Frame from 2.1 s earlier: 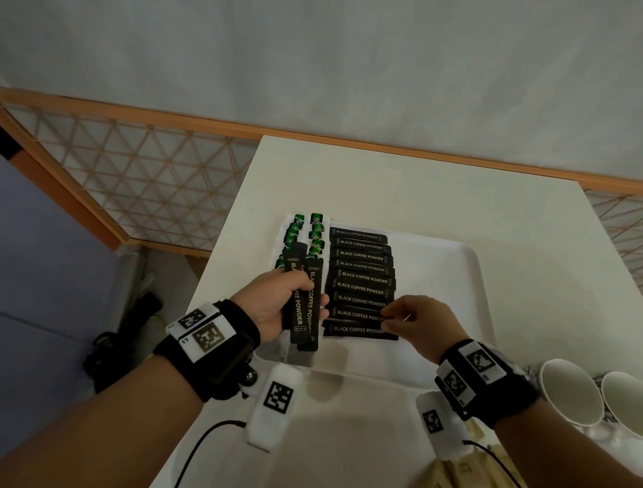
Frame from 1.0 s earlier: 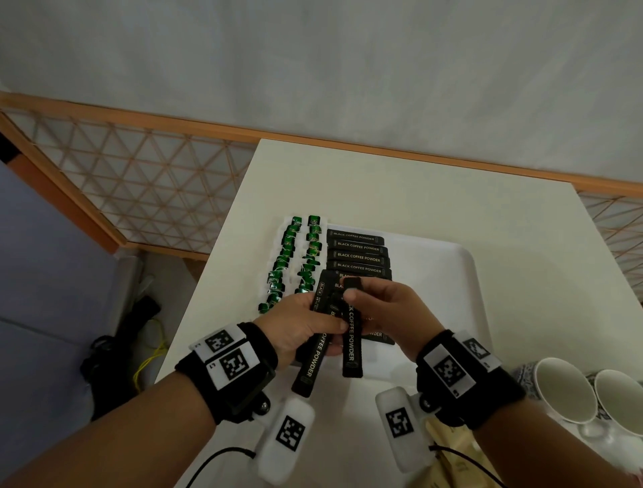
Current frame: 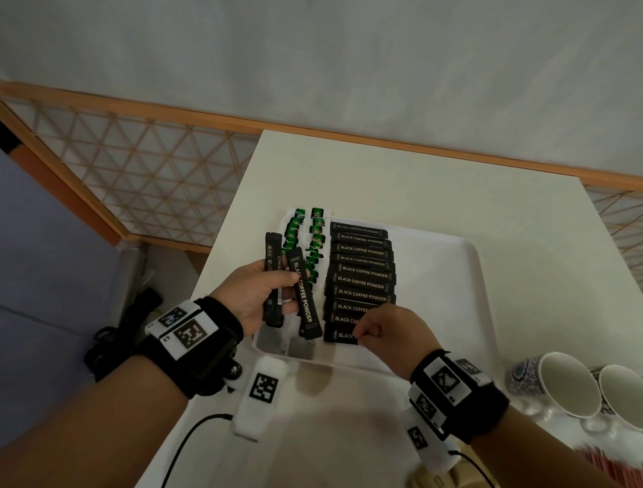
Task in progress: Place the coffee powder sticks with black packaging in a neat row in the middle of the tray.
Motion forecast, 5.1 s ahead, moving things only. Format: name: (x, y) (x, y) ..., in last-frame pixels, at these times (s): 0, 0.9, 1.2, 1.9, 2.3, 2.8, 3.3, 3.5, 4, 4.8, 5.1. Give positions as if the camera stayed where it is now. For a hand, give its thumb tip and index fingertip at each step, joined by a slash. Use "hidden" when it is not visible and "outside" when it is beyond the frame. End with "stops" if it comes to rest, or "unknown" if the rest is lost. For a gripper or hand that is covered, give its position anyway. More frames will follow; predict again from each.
black coffee powder stick: (354, 336) (367, 350) stops
black coffee powder stick: (303, 293) (364, 345) (359, 340) (361, 357) (361, 357) (361, 357) (339, 369) (363, 359) (376, 358) (367, 362) (367, 362)
black coffee powder stick: (273, 280) (280, 290) (297, 296) (345, 334) (349, 317) (346, 316) (362, 327) (374, 338) (375, 334) (370, 337) (370, 335)
left hand: (298, 278)/(301, 268) (284, 270)/(301, 268) (295, 282)/(310, 276) (355, 328)/(348, 321) (330, 325)/(342, 302) (334, 308)/(329, 284) (374, 345)/(363, 306) (364, 339)/(367, 319) (372, 384)/(380, 354) (367, 370)/(374, 332) (366, 371)/(374, 332)
right hand: (361, 332)/(353, 334) (388, 326)/(377, 325) (383, 327)/(373, 326) (357, 296)/(353, 305) (379, 318)/(366, 307) (371, 341)/(369, 333) (369, 335)/(361, 331) (397, 348)/(385, 342) (416, 337)/(405, 324) (393, 346)/(388, 338) (402, 340)/(404, 328)

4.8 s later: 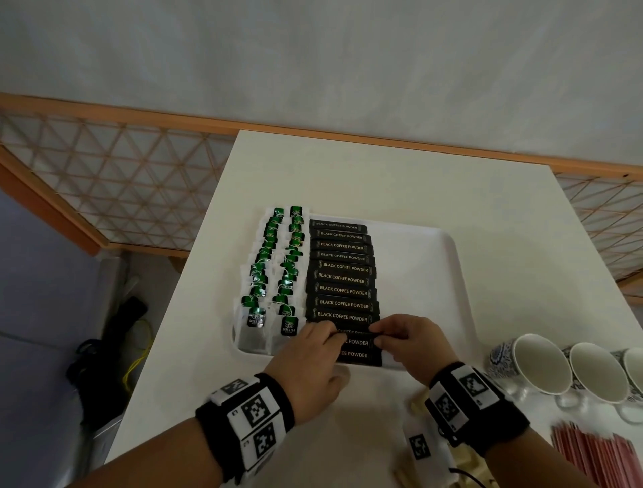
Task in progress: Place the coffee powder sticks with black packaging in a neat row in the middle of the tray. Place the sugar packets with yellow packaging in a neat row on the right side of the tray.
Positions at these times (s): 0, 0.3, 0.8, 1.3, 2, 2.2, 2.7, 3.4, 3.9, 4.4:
bunch of yellow sugar packets: (445, 444) (445, 444) (445, 444) (445, 444) (445, 444) (445, 444) (445, 444) (477, 475) (406, 448) (389, 429)
left hand: (349, 363)/(355, 326) (348, 365)/(355, 326) (350, 366)/(358, 333) (351, 344)/(353, 312) (350, 313)/(349, 283) (349, 311)/(346, 282) (393, 389)/(404, 347) outside/(470, 419) outside/(398, 420) outside/(387, 423)
right hand: (375, 339)/(370, 332) (384, 332)/(385, 321) (386, 327)/(382, 312) (384, 311)/(382, 290) (387, 282)/(385, 260) (379, 276)/(379, 254) (439, 354)/(434, 337) outside/(526, 458) (412, 452)/(429, 429) (386, 448)/(388, 417)

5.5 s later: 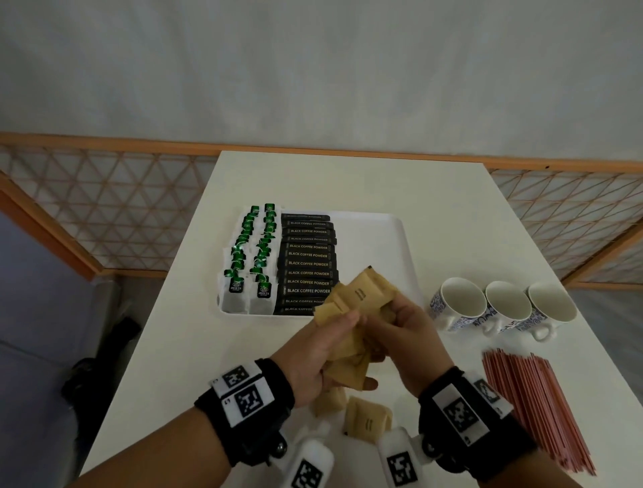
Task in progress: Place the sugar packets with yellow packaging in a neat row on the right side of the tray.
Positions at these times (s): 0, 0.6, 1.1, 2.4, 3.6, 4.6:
bunch of yellow sugar packets: (349, 324) (338, 288) (323, 290) (295, 252) (301, 249) (304, 251)
yellow sugar packet: hidden hidden (354, 226) (334, 216) (335, 201) hidden
yellow sugar packet: hidden hidden hidden (310, 230) (319, 225) (327, 218)
yellow sugar packet: hidden hidden hidden (293, 210) (302, 207) (307, 212)
left hand: (360, 314)/(372, 319) (334, 261)/(349, 257) (321, 251)/(332, 253) (293, 219)/(295, 215) (301, 213)/(303, 213) (305, 216)/(309, 216)
right hand: (361, 316)/(357, 303) (361, 254)/(355, 254) (367, 231)/(368, 231) (345, 234)/(341, 228) (333, 210)/(330, 215) (330, 215)/(327, 207)

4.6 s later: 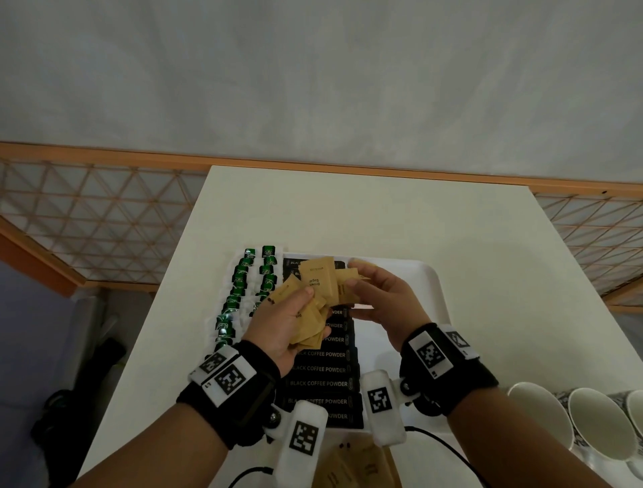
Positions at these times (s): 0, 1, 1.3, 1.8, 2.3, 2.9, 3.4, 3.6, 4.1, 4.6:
bunch of yellow sugar packets: (310, 301) (304, 302) (302, 302) (305, 305) (310, 312) (304, 320) (310, 325) (313, 327) (315, 324) (307, 326)
yellow sugar packet: (346, 286) (355, 286) (390, 272) (385, 278) (385, 270) stops
yellow sugar packet: (318, 279) (313, 281) (310, 280) (315, 282) (326, 286) (336, 299) (368, 290) (365, 289) stops
yellow sugar packet: hidden hidden hidden hidden hidden hidden (315, 325) (323, 329) (324, 322) (337, 305)
left hand: (315, 285)/(321, 284) (311, 291)/(318, 292) (310, 291)/(315, 290) (313, 291)/(319, 289) (320, 293)/(324, 290) (317, 291)/(321, 288) (311, 305)/(325, 297) (319, 310)/(325, 295) (314, 300)/(324, 291) (306, 282)/(323, 289)
right hand: (349, 282)/(345, 268) (364, 285)/(361, 285) (399, 270)/(396, 268) (396, 274)/(395, 274) (345, 274)/(339, 280) (344, 291)/(339, 289) (380, 290)/(376, 286) (377, 286)/(374, 283) (377, 279)/(380, 276) (343, 299)/(338, 300)

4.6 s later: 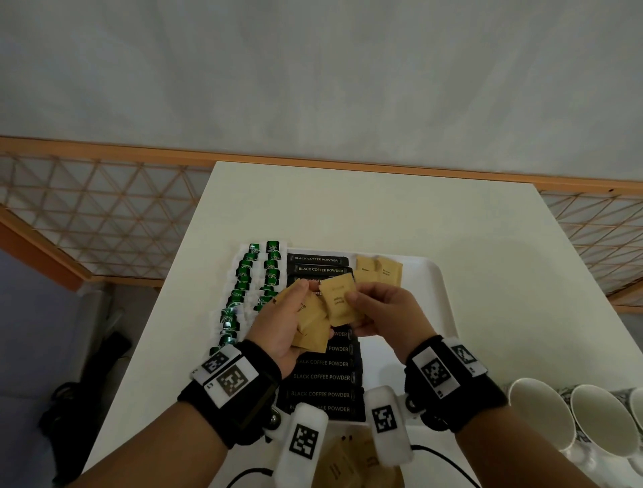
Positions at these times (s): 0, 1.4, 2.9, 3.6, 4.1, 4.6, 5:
bunch of yellow sugar packets: (310, 319) (323, 324) (326, 329) (317, 341) (325, 336) stops
yellow sugar packet: (341, 299) (395, 289) (393, 283) stops
yellow sugar packet: hidden (324, 303) (336, 301) (373, 304) (371, 309) hidden hidden
left hand: (309, 276)/(326, 284) (326, 312)/(339, 306) (330, 303)/(339, 303) (311, 337)/(323, 305) (327, 326)/(337, 309) (326, 315)/(336, 301) (329, 312)/(332, 295)
right hand: (346, 294)/(341, 294) (405, 290)/(401, 284) (361, 307)/(350, 304) (383, 302)/(381, 292) (379, 304)/(381, 290) (363, 296)/(354, 299) (366, 322)/(352, 300)

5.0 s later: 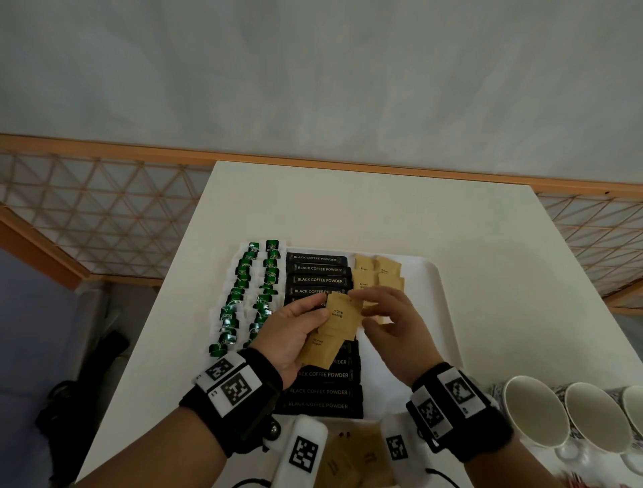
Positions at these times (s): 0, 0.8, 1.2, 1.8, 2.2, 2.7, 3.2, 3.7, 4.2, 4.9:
yellow sugar packet: (343, 314) (397, 309) (396, 311) (395, 303) stops
yellow sugar packet: (320, 348) (338, 322) (336, 315) (345, 320) (375, 329) (371, 335) stops
small bunch of yellow sugar packets: (354, 458) (354, 458) (354, 458) (354, 458) (354, 458) (354, 458) (364, 465) (367, 439) (342, 410) (356, 427)
left hand: (327, 311)/(331, 293) (330, 323)/(331, 299) (324, 318)/(329, 296) (332, 324)/(335, 298) (326, 343)/(324, 327) (305, 454)/(307, 429) outside/(358, 449) outside/(340, 458) (336, 466)/(347, 465) (368, 480)/(367, 472)
right hand: (364, 320)/(350, 299) (407, 305)/(403, 302) (407, 303)/(411, 297) (365, 306)/(356, 302) (381, 321)/(380, 325) (385, 328)/(392, 325) outside outside (361, 476)/(369, 435) outside/(377, 443)

